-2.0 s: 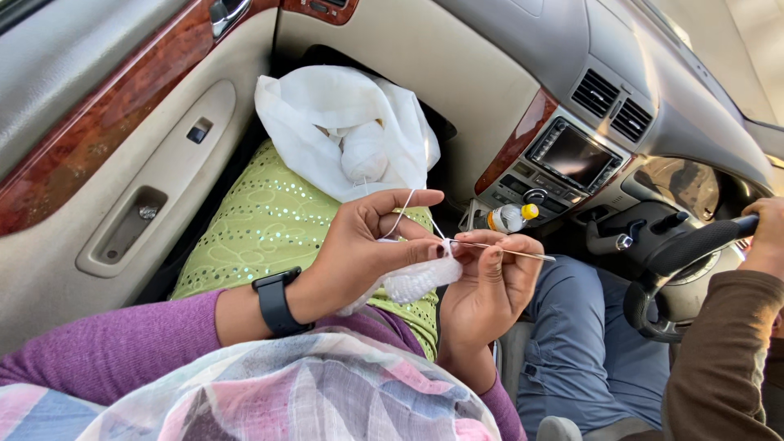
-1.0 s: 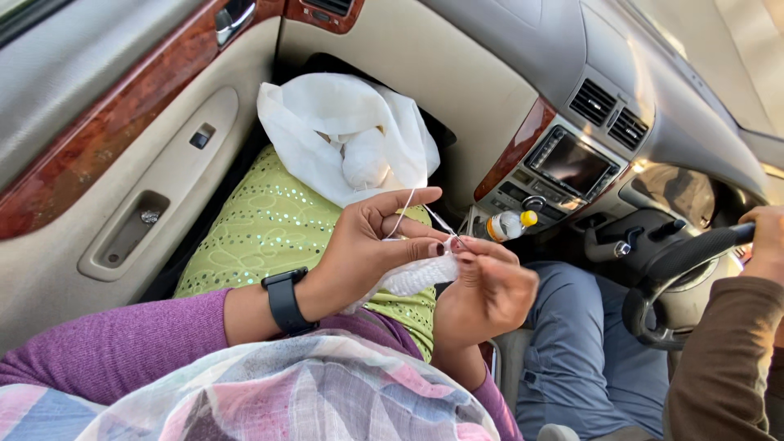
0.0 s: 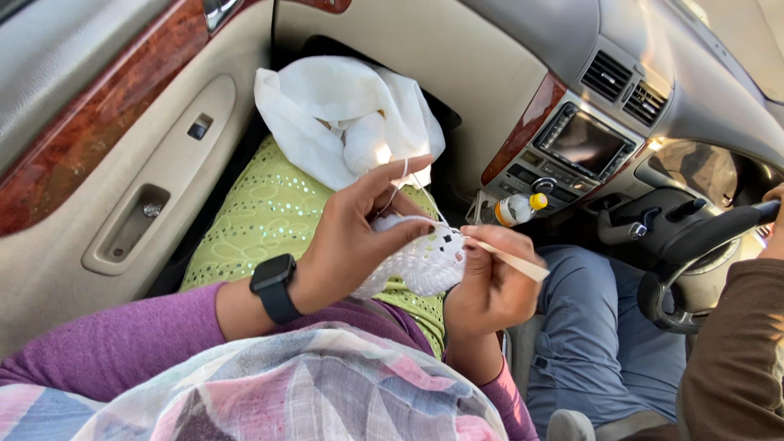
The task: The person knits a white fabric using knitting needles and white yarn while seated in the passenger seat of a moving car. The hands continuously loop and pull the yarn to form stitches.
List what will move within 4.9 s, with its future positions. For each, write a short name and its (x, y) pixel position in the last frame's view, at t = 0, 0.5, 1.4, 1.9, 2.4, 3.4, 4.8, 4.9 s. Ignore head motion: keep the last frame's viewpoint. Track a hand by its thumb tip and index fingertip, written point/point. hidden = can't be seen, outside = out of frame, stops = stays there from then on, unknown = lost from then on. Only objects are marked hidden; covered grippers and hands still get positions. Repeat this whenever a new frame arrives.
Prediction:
white crocheted fabric: (424, 261) (420, 261) (421, 269) (425, 260) (417, 253) (428, 251) (436, 216) (425, 215)
thin metal crochet hook: (500, 254) (504, 236) (488, 247) (489, 231) (462, 262) (508, 228) (502, 193) (494, 176)
left hand: (433, 227)/(428, 159) (439, 234)/(428, 163) (442, 239)/(444, 187) (435, 236)/(440, 178) (437, 232)/(434, 152) (448, 219)/(448, 169) (460, 188)/(464, 129) (453, 175)/(449, 132)
right hand: (473, 233)/(478, 236) (492, 234)/(504, 235) (474, 243)/(491, 251) (475, 212)/(484, 231) (447, 232)/(458, 252) (496, 220)/(512, 228) (484, 172)/(496, 185) (500, 168)/(500, 172)

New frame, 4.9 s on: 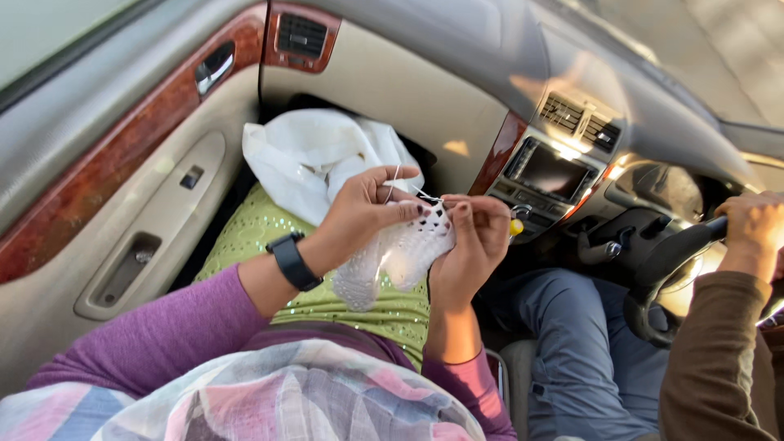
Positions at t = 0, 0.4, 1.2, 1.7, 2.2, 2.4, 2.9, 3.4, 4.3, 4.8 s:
thin metal crochet hook: (461, 208) (457, 238) (464, 222) (455, 242) (457, 232) (466, 219) (452, 231) (467, 216) (464, 217) (471, 215)
left hand: (423, 209)/(419, 170) (418, 204)/(410, 152) (429, 214)/(418, 170) (442, 223)/(432, 169) (437, 219)/(426, 174) (429, 215)/(421, 176) (430, 214)/(416, 169) (424, 208)/(417, 173) (406, 199)/(397, 160) (417, 202)/(396, 152)
right hand: (465, 200)/(466, 204) (443, 214)/(446, 221) (450, 216)/(464, 226) (435, 213)/(448, 227) (439, 210)/(450, 222) (460, 215)/(466, 219) (438, 215)/(448, 227) (476, 213)/(476, 214) (446, 210)/(462, 207) (469, 211)/(472, 214)

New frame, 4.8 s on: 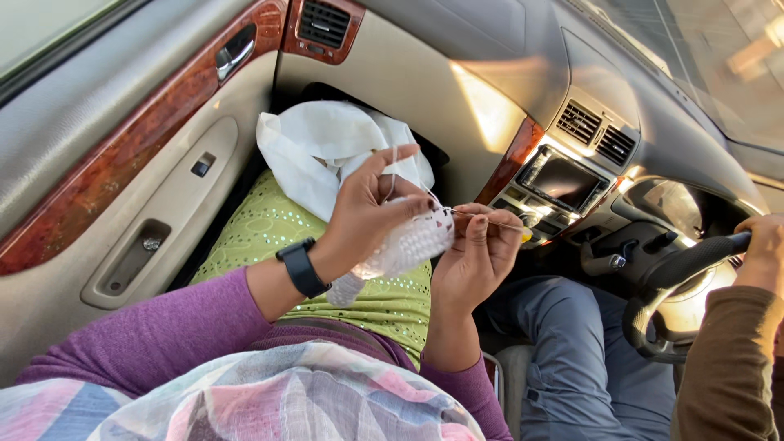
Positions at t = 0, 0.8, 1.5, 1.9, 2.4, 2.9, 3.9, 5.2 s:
white crocheted fabric: (408, 241) (411, 248) (413, 245) (420, 242) (413, 245) (412, 245) (401, 245) (386, 246)
thin metal crochet hook: (488, 219) (460, 239) (477, 214) (463, 242) (477, 221) (457, 243) (476, 216) (454, 239)
left hand: (435, 203)/(414, 150) (442, 217)/(433, 165) (426, 210)/(420, 172) (443, 205)/(438, 145) (438, 216)/(426, 156) (440, 214)/(426, 161) (438, 212)/(429, 170) (414, 216)/(400, 166)
right hand: (486, 215)/(489, 218) (443, 210)/(452, 227) (474, 206)/(479, 209) (447, 209)/(455, 218) (457, 200)/(466, 208) (438, 211)/(447, 224) (480, 215)/(480, 216) (427, 215)/(438, 226)

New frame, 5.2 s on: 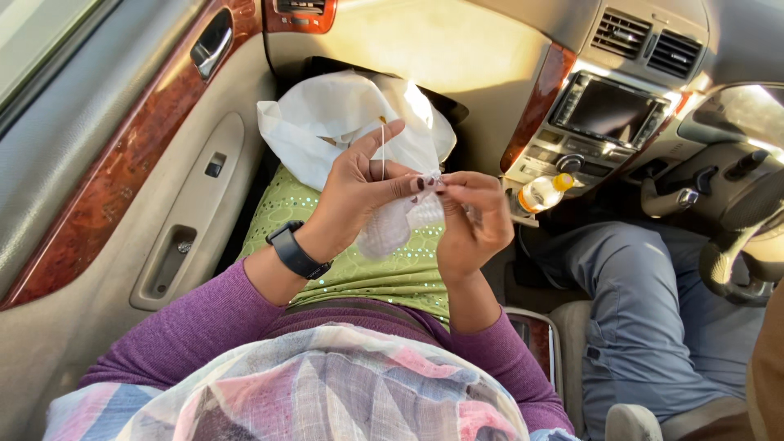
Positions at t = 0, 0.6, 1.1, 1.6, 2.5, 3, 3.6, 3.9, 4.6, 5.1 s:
white crocheted fabric: (398, 218) (402, 221) (400, 222) (401, 220) (408, 232) (416, 233) (414, 233) stops
thin metal crochet hook: (467, 201) (472, 195) (470, 186) (478, 178) (480, 182) (487, 194) (479, 186) (474, 175) (486, 202) (471, 214)
left hand: (421, 182)/(403, 128) (429, 184)/(416, 135) (433, 190)/(417, 135) (436, 185)/(423, 141) (434, 193)/(409, 129) (436, 196)/(416, 135) (434, 191)/(422, 140) (414, 200)/(407, 143) (425, 190)/(403, 127) (433, 197)/(422, 141)
right hand: (433, 179)/(446, 189) (443, 174)/(455, 186) (444, 171)/(458, 183) (480, 175)/(485, 177) (463, 176)/(475, 180) (462, 180)/(475, 186) (472, 178)/(479, 182) (473, 173)/(480, 177) (467, 189)/(480, 199) (440, 191)/(459, 203)

